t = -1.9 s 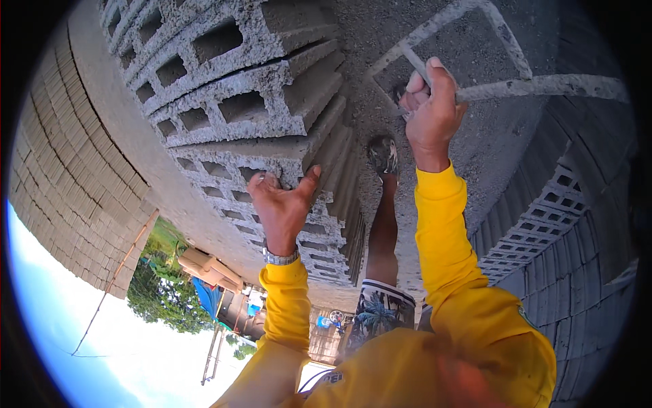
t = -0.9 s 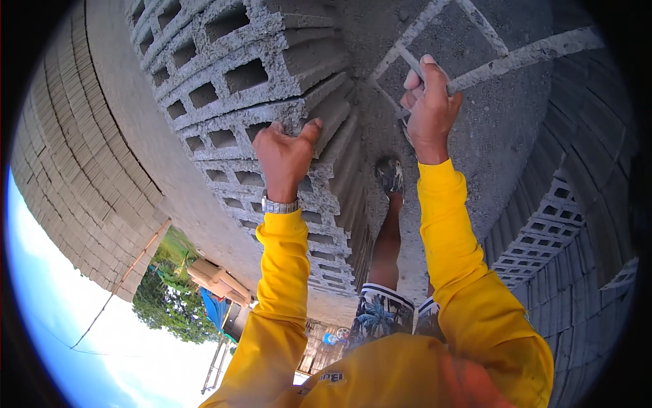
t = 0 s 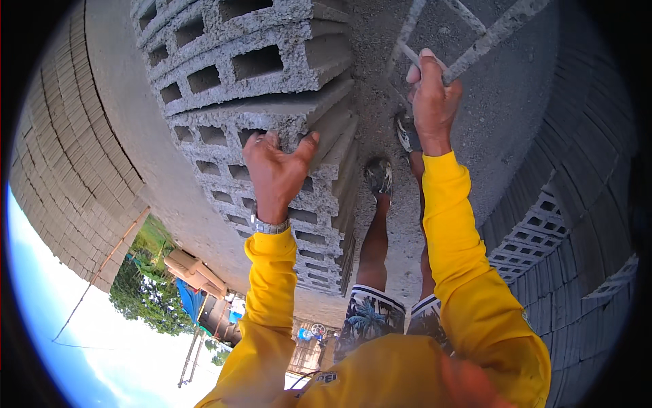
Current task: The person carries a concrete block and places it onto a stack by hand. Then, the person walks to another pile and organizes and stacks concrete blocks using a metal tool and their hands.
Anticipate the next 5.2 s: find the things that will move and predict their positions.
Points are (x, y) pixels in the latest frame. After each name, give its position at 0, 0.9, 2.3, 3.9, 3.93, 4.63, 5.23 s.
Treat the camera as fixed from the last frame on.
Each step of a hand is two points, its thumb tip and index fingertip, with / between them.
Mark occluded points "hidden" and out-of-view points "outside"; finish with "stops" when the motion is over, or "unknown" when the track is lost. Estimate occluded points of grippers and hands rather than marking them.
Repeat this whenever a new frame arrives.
ladder-shaped metal frame: (453, 31) (187, 110) hidden hidden hidden hidden hidden
gray hollow concrete block: hidden (318, 288) (318, 288) (448, 328) (452, 329) (479, 319) (477, 316)
left hand: (313, 137)/(294, 145) (325, 297)/(322, 289) (302, 273)/(293, 270) (445, 311)/(443, 308) (452, 312)/(450, 309) (495, 304)/(499, 298) (474, 308)/(478, 300)
right hand: (424, 58)/(411, 80) (369, 284)/(376, 270) (356, 289)/(362, 283) (443, 323)/(441, 322) (446, 324)/(443, 323) (467, 317)/(463, 314) (468, 319)/(466, 315)

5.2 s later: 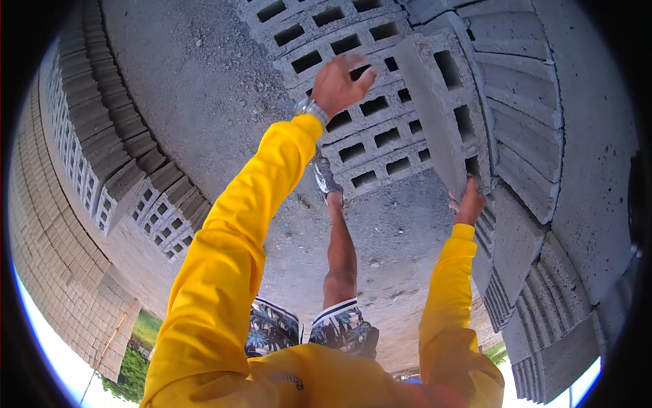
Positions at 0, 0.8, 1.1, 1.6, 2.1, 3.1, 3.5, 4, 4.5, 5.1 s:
gray hollow concrete block: (179, 247) (179, 247) (179, 247) (179, 247) (179, 247) (205, 261) (290, 240) (410, 145) (422, 135) (422, 135)
left hand: (370, 74)/(357, 59) (326, 237)/(325, 234) (315, 249)/(316, 247) (293, 253)/(295, 252) (214, 272)/(216, 270) (197, 272)/(194, 274) (240, 221)/(226, 223) (370, 66)/(355, 52) (385, 60)/(373, 47) (344, 113)/(328, 94)
right hand: (468, 172)/(463, 180) (479, 179)/(472, 181) (479, 179)/(477, 185) (482, 172)/(482, 176) (327, 220)/(341, 217) (246, 246)/(258, 243) (355, 253)/(367, 259) (420, 200)/(423, 207) (427, 193)/(428, 196) (433, 211)/(430, 213)

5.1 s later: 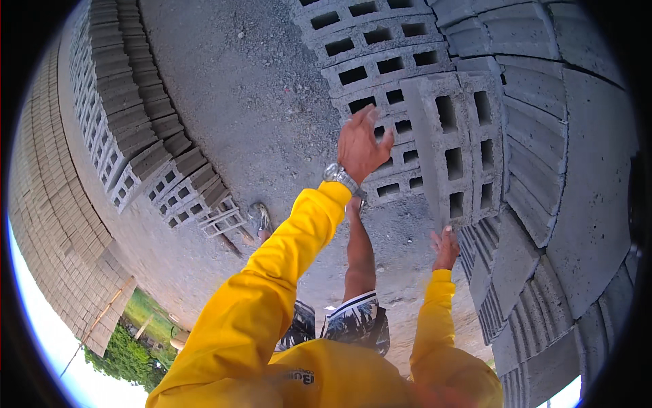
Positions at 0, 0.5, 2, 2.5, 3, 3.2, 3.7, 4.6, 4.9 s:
gray hollow concrete block: (184, 215) (184, 215) (306, 215) (400, 177) (408, 173) (408, 173) (415, 170) (409, 163) (409, 163)
left hand: (385, 132)/(373, 112) (213, 251)/(212, 253) (253, 188)/(239, 183) (381, 107)/(371, 94) (387, 102)/(376, 90) (389, 101)/(378, 89) (420, 159)/(422, 125) (165, 218)/(161, 222) (168, 212)/(167, 217)
right hand: (446, 225)/(442, 226) (301, 219)/(312, 216) (354, 246)/(361, 249) (404, 222)/(401, 228) (409, 215)/(409, 222) (410, 216)/(409, 222) (424, 232)/(414, 232) (206, 193)/(222, 178) (195, 189)/(210, 185)

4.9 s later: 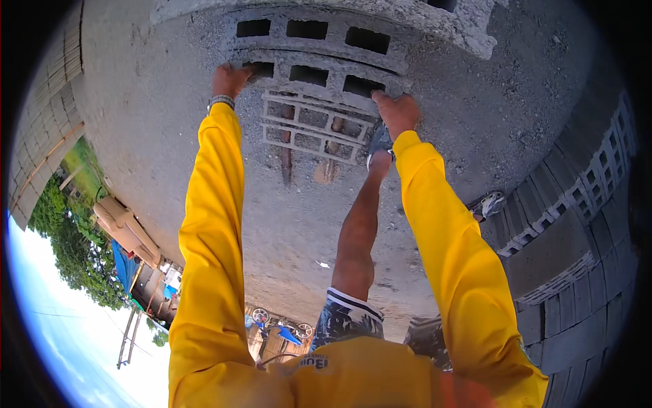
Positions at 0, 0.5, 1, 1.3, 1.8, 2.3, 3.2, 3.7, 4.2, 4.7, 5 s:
gray hollow concrete block: (309, 76) (420, 192) (528, 278) (539, 279) (542, 273) (545, 275) (555, 259) stops
gray hollow concrete block: (377, 10) (377, 10) (377, 10) (377, 10) (377, 10) (377, 10) (377, 10) outside (554, 153) (597, 233) (588, 232)
left hand: (251, 68)/(234, 74) (332, 157)/(308, 146) (534, 228)/(535, 217) (565, 236)/(570, 227) (568, 230)/(574, 222) (567, 248)/(581, 236) (177, 47)/(159, 55) (198, 17)/(189, 26) (412, 128)/(351, 128) (587, 215)/(576, 212) (577, 218)/(568, 215)
right hand: (372, 90)/(391, 103) (447, 218)/(448, 225) (489, 290)/(480, 292) (495, 283)/(485, 284) (500, 278)/(489, 279) (498, 279)/(484, 279) (364, 96)/(397, 66) (334, 16)/(381, 40) (547, 163)/(546, 166) (597, 246)/(595, 251) (591, 243)/(590, 246)

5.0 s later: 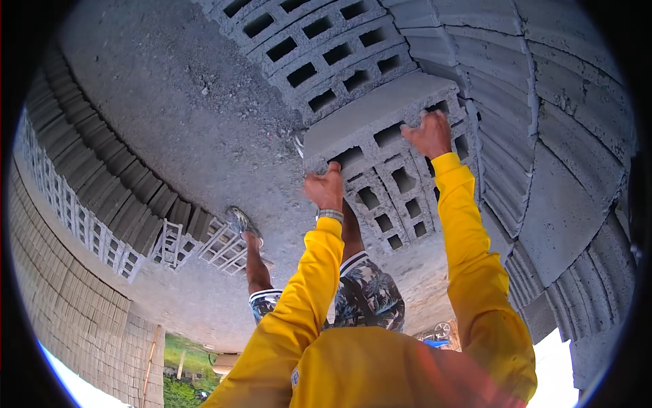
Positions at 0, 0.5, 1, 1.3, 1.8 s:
left hand: (330, 162)/(319, 175) (337, 159)/(329, 173) (235, 233)/(234, 230) (169, 287)/(172, 287) (133, 261)/(133, 262)
right hand: (404, 124)/(421, 118) (408, 124)/(426, 111) (405, 117)/(420, 108) (191, 239)/(194, 227) (137, 267)/(145, 255)

